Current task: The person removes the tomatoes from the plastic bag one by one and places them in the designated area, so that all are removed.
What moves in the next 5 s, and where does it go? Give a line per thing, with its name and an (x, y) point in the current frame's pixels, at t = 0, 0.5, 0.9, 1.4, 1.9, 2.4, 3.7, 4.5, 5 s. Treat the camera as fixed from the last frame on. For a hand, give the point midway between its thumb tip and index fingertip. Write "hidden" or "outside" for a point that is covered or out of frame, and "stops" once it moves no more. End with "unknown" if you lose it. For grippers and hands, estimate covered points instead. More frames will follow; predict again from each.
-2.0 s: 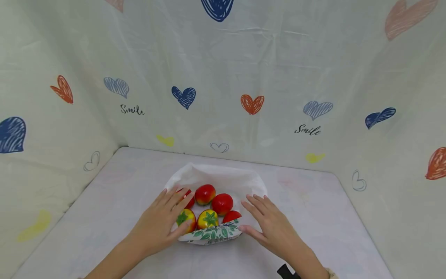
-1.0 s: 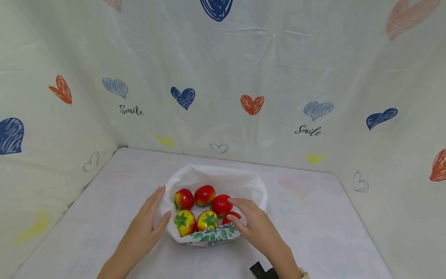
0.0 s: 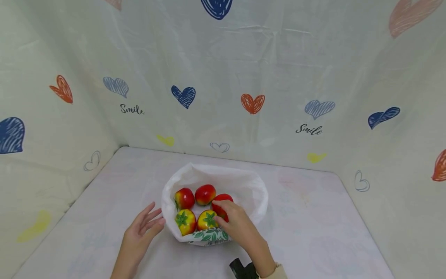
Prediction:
red and yellow tomato: (208, 221) (208, 221) (206, 222) (201, 225) (199, 227) (200, 226) (214, 219) (237, 214) (254, 211)
left hand: (155, 210) (164, 216) (167, 220) (167, 223) (166, 224) stops
right hand: (209, 213) (207, 218) (204, 220) (196, 223) (193, 226) (194, 225) (210, 213) (237, 207) (256, 205)

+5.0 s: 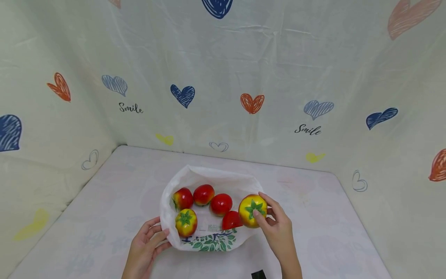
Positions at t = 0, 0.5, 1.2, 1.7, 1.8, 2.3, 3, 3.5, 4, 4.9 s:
red and yellow tomato: (253, 211) (266, 210) (280, 211) (284, 216) (284, 216) (282, 221) stops
right hand: (255, 205) (271, 205) (289, 209) (291, 212) (292, 213) (290, 217) (290, 218) (293, 219) stops

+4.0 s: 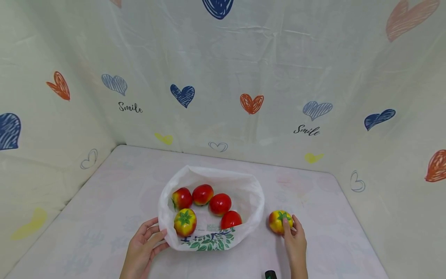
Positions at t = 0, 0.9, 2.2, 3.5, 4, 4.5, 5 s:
right hand: (291, 219) (294, 217) (275, 211) (243, 212) (231, 212) (220, 213) (218, 220)

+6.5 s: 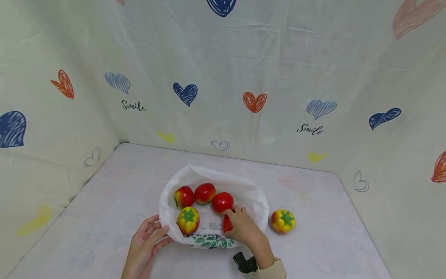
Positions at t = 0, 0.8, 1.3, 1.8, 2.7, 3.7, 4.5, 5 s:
red and yellow tomato: (230, 223) (230, 220) (231, 219) (235, 216) (249, 214) (283, 214) (303, 218) (312, 225)
right hand: (221, 229) (220, 223) (221, 221) (225, 216) (243, 211) (284, 210) (307, 215) (315, 222)

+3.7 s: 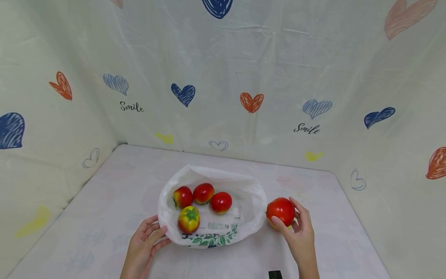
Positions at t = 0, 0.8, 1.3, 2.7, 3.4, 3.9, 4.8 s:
red and yellow tomato: (280, 212) (300, 216) (310, 223) (304, 219) (301, 205) (303, 215) (300, 207)
right hand: (281, 208) (305, 214) (313, 220) (307, 230) (308, 230) (309, 222) (247, 211)

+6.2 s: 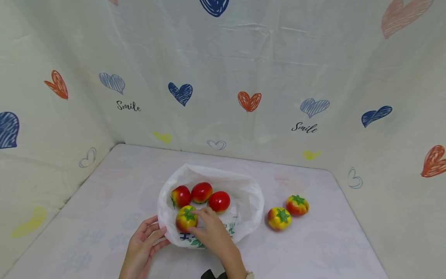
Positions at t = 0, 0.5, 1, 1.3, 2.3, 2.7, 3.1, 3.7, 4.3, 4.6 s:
red and yellow tomato: (187, 219) (185, 219) (183, 219) (182, 220) (189, 220) (198, 213) (209, 208) (226, 206) (250, 203) (261, 201)
right hand: (185, 224) (179, 224) (175, 225) (173, 225) (182, 224) (191, 219) (203, 215) (222, 214) (247, 210) (258, 208)

